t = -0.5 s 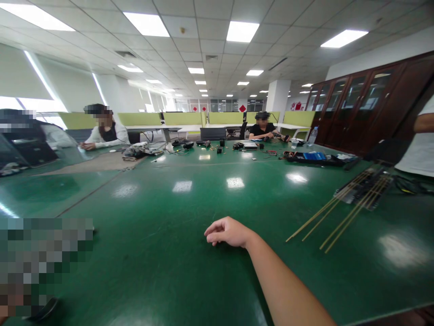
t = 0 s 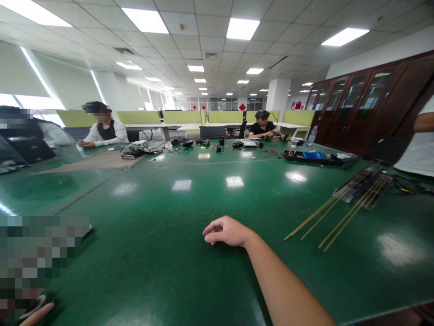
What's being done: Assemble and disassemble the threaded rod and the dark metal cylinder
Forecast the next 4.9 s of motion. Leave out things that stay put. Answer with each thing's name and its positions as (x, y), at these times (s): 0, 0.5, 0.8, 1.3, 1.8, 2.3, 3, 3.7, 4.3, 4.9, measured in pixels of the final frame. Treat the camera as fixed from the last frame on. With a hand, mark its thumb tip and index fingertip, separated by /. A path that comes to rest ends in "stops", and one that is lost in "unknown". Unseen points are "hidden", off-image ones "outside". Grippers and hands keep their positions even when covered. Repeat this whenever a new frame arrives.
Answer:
dark metal cylinder with threaded rod: (104, 260) (140, 233) (191, 220) (193, 230) stops
right hand: (207, 241)/(203, 235) (207, 239)/(204, 233) (210, 225)/(211, 212) (202, 237)/(201, 222) (201, 236)/(200, 229) (200, 235)/(199, 232) (201, 235)/(200, 232) (203, 234)/(201, 232) (205, 235)/(204, 232) (206, 235)/(206, 231)

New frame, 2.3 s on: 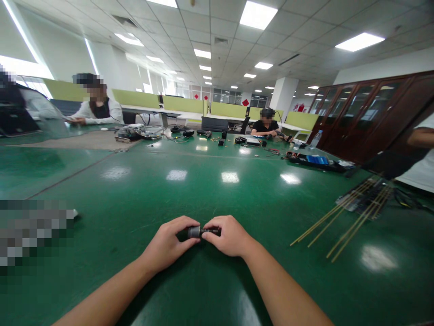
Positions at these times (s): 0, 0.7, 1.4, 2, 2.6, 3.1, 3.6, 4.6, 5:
right hand: (204, 236)/(202, 232) (206, 236)/(204, 232) (207, 235)/(205, 232) (209, 236)/(208, 232) (210, 236)/(210, 232) (212, 236)/(211, 232) (213, 235)/(212, 231) stops

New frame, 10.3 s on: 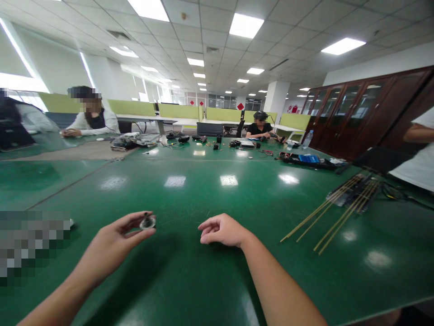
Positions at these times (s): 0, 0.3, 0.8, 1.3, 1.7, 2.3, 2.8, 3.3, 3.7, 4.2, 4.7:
right hand: (203, 243)/(198, 229) (206, 231)/(205, 215) (201, 235)/(199, 223) (200, 235)/(197, 229) (200, 234)/(198, 230) (201, 233)/(199, 229) (202, 233)/(200, 230) (203, 233)/(201, 230) stops

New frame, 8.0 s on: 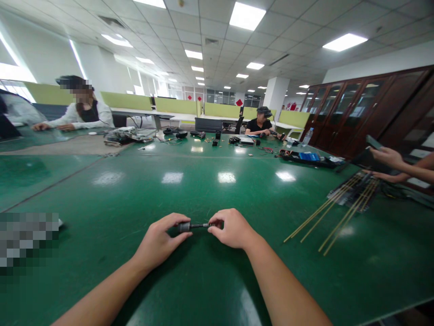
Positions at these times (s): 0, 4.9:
left hand: (189, 233)/(189, 221) (158, 219)/(153, 203)
right hand: (211, 229)/(209, 226) (209, 244)/(202, 231)

